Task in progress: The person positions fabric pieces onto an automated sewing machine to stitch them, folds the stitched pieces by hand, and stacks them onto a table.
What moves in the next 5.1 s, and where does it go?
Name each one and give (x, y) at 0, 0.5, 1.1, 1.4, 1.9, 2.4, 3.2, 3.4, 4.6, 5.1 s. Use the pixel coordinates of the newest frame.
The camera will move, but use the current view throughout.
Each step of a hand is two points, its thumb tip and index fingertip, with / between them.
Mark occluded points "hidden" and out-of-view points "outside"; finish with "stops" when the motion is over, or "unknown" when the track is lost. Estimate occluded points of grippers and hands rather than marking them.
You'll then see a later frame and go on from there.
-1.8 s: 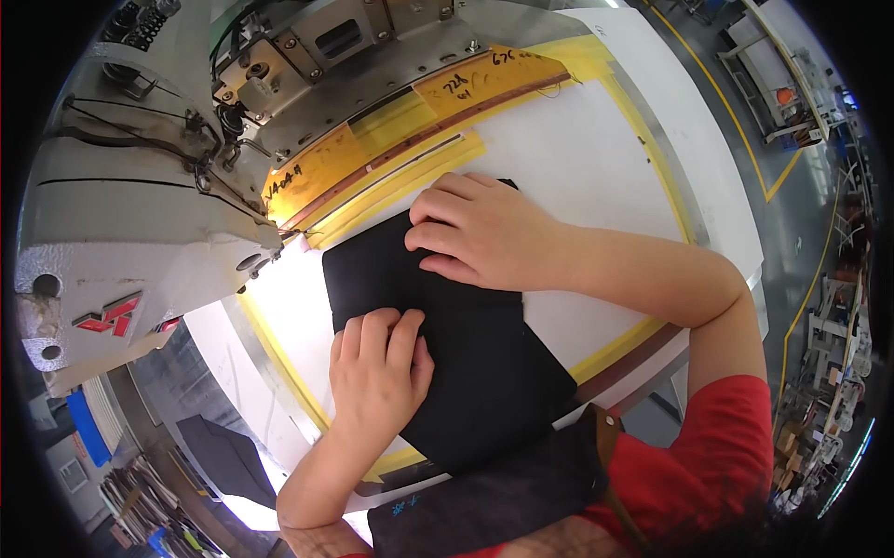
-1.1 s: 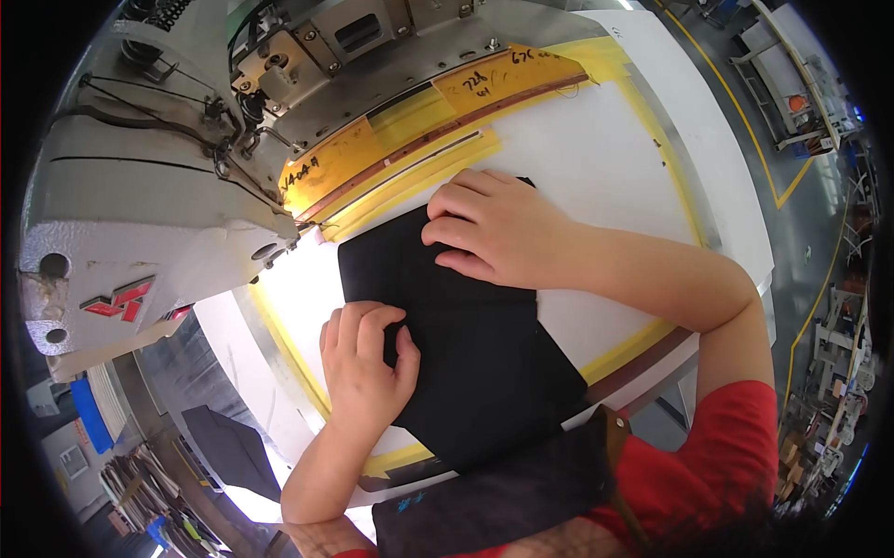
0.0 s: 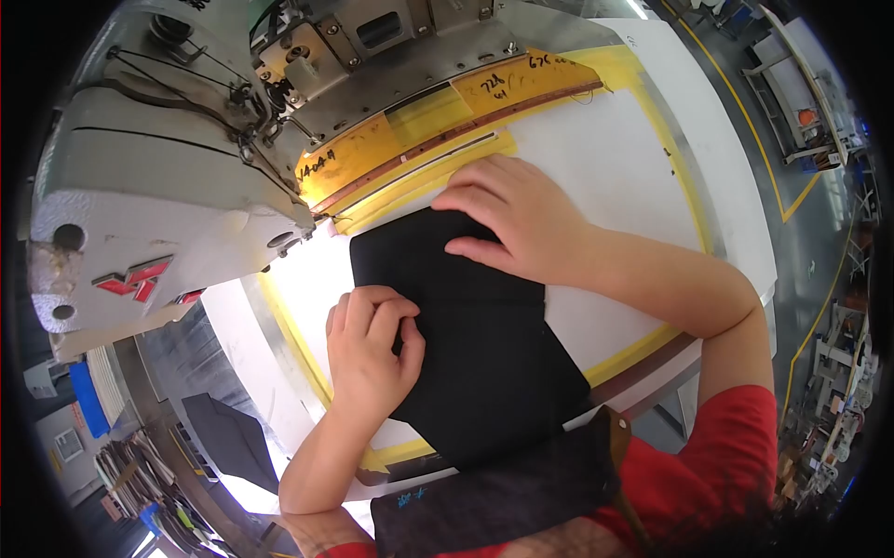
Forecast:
large seamed black fabric panel: (450, 289) (439, 273) (460, 334) (466, 321) (444, 302) (444, 289) (442, 277) (443, 277) (447, 288) (583, 390)
left hand: (402, 322)/(406, 304) (388, 313)/(361, 278) (327, 375)/(317, 366) (338, 377)/(335, 368) (342, 311)/(322, 299) (399, 295)/(412, 274) (392, 297)/(410, 267) (393, 295)/(411, 266) (373, 320)/(346, 301) (464, 438)/(464, 357)
right hand: (458, 243)/(450, 208) (483, 199)/(482, 173) (595, 200)/(589, 170) (593, 168)/(584, 145) (503, 223)/(515, 203) (493, 216)/(504, 196) (494, 212)/(504, 195) (495, 215)/(505, 196) (494, 216)/(498, 189) (619, 390)/(613, 372)

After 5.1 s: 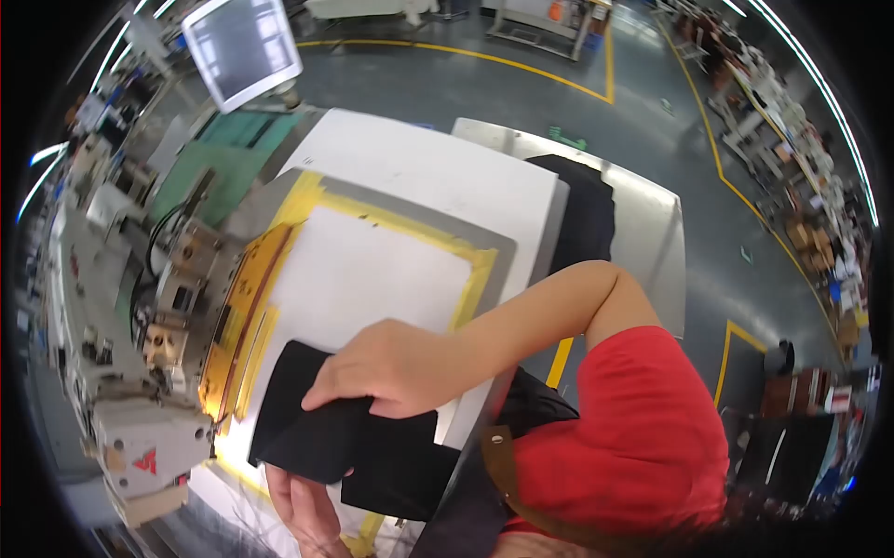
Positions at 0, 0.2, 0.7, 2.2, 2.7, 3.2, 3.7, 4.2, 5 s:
large seamed black fabric panel: (314, 418) (388, 287) (594, 97) hidden hidden hidden hidden hidden hidden
notched black fabric piece: hidden hidden hidden outside outside outside outside outside (270, 492)
left hand: (290, 474)/(287, 439) (318, 453)/(315, 440) (337, 439)/(339, 434) outside outside outside outside outside (255, 515)/(250, 521)
right hand: (372, 402)/(315, 400) (461, 221)/(446, 192) (592, 132)/(587, 117) (285, 437)/(282, 441) (287, 435)/(282, 440) (286, 435)/(281, 439) (285, 433)/(281, 438) (272, 472)/(241, 489) (273, 457)/(266, 468)

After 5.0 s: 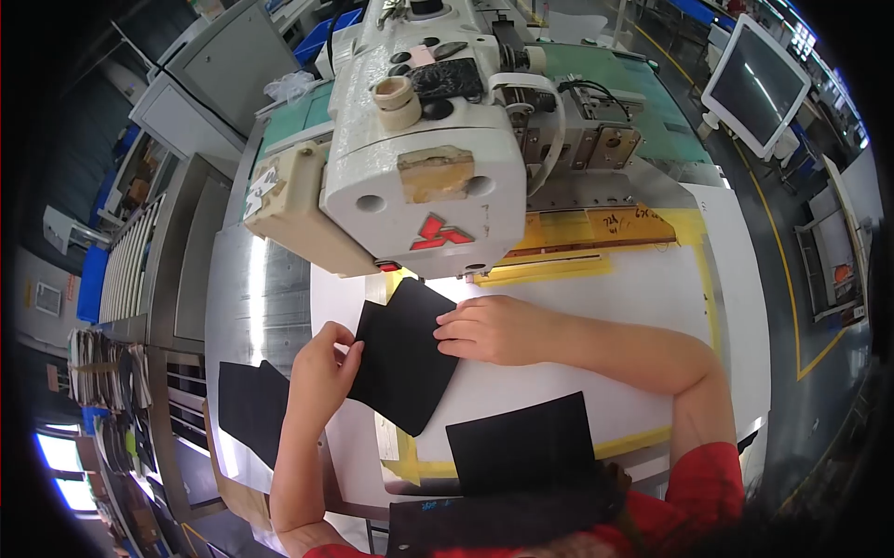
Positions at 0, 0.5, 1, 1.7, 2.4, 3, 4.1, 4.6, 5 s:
notched black fabric piece: (405, 353) (503, 277) (547, 257) (558, 229) stops
left hand: (362, 350)/(348, 346) (422, 346)/(418, 327) (542, 340)/(546, 287) (540, 336)/(538, 275) (534, 334)/(535, 282) (533, 334)/(527, 281) stops
right hand: (465, 346)/(443, 344) (561, 289)/(544, 274) (582, 301)/(576, 272) (558, 320)/(567, 266) (564, 320)/(572, 272) stops

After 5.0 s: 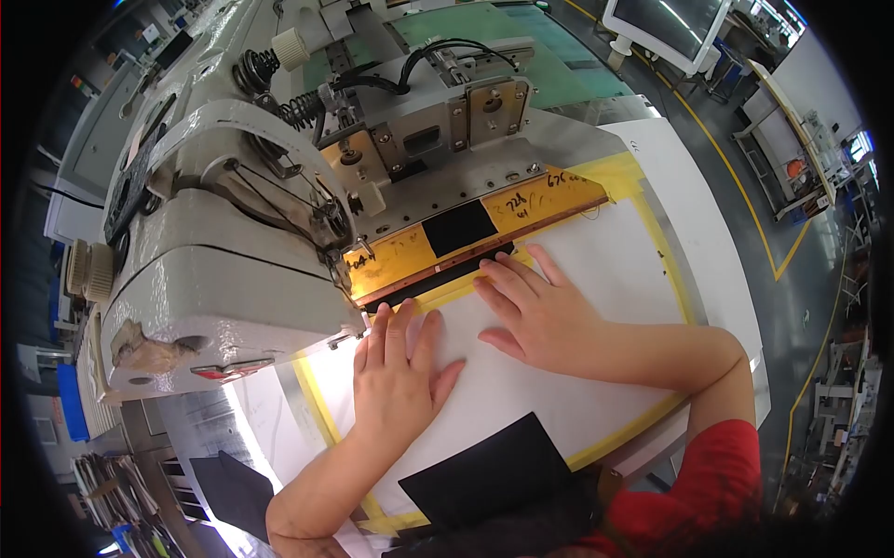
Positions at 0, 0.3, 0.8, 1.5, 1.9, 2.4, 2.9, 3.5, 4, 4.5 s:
notched black fabric piece: (487, 474) (487, 474) (487, 474) (478, 406) (483, 364) (467, 344) (464, 347) (467, 345) (460, 339) (461, 335)
left hand: (452, 366)/(431, 315) (453, 366)/(433, 319) (453, 365)/(433, 318) (429, 409)/(427, 378) (435, 383)/(436, 358) (433, 373)/(408, 332) (433, 373)/(409, 328) (435, 371)/(411, 325) (430, 369)/(406, 320) (431, 363)/(409, 316)
right hand: (489, 337)/(485, 284) (486, 338)/(485, 281) (507, 435)/(500, 399) (505, 362)/(494, 343) (449, 307)/(452, 299) (417, 289)/(423, 280) (410, 289)/(417, 281) (416, 286)/(420, 278) (453, 272)/(459, 256) (500, 258)/(504, 241)

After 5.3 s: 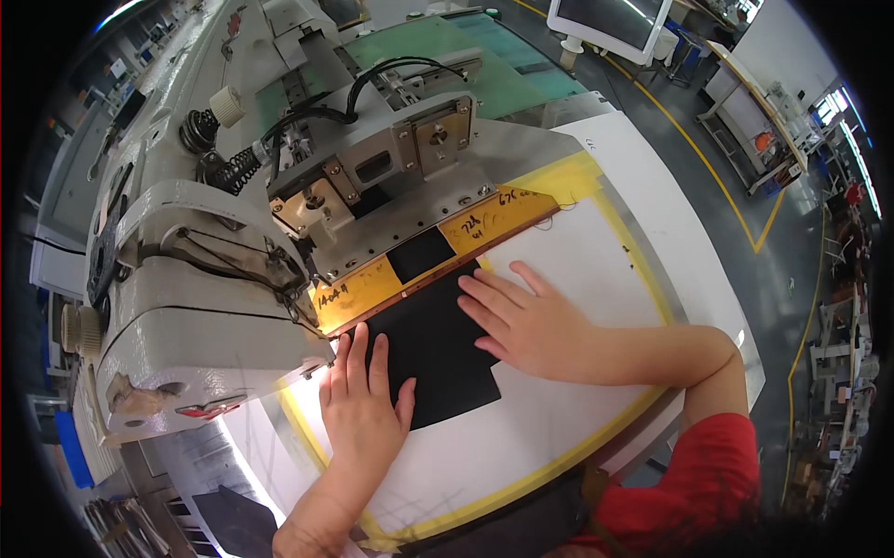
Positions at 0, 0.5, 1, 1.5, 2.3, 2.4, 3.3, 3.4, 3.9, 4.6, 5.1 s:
notched black fabric piece: (426, 349) (423, 356) (420, 360) (420, 360) (417, 362) (417, 362) (434, 361) (435, 360) (445, 357) (438, 364) (436, 370)
left hand: (405, 383)/(379, 339) (414, 388)/(381, 338) (419, 387)/(380, 341) (418, 386)/(381, 341) (410, 390)/(375, 346) (410, 390)/(377, 345) (411, 382)/(380, 340) (412, 380)/(381, 342) (448, 370)/(425, 327) (475, 358)/(460, 312) (474, 363)/(460, 314)
right hand: (485, 340)/(471, 295) (429, 366)/(405, 322) (442, 352)/(419, 309) (444, 350)/(421, 309) (441, 356)/(419, 312) (443, 356)/(421, 311) (467, 345)/(442, 300) (475, 342)/(449, 297) (508, 344)/(482, 301) stops

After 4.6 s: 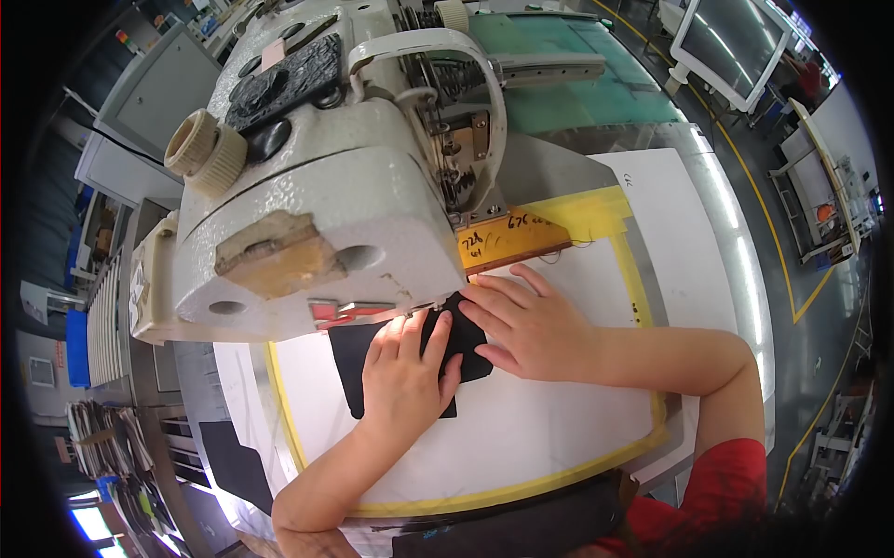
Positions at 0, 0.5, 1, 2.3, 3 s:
notched black fabric piece: (415, 354) (409, 359) (400, 362) (415, 335) (417, 344)
left hand: (450, 359)/(445, 316) (446, 363)/(442, 318) (450, 358)/(444, 315) (342, 458)/(331, 440) (340, 457)/(333, 441)
right hand: (482, 352)/(471, 308) (480, 357)/(466, 312) (485, 362)/(469, 333) (437, 378)/(414, 364) (436, 393)/(415, 383)

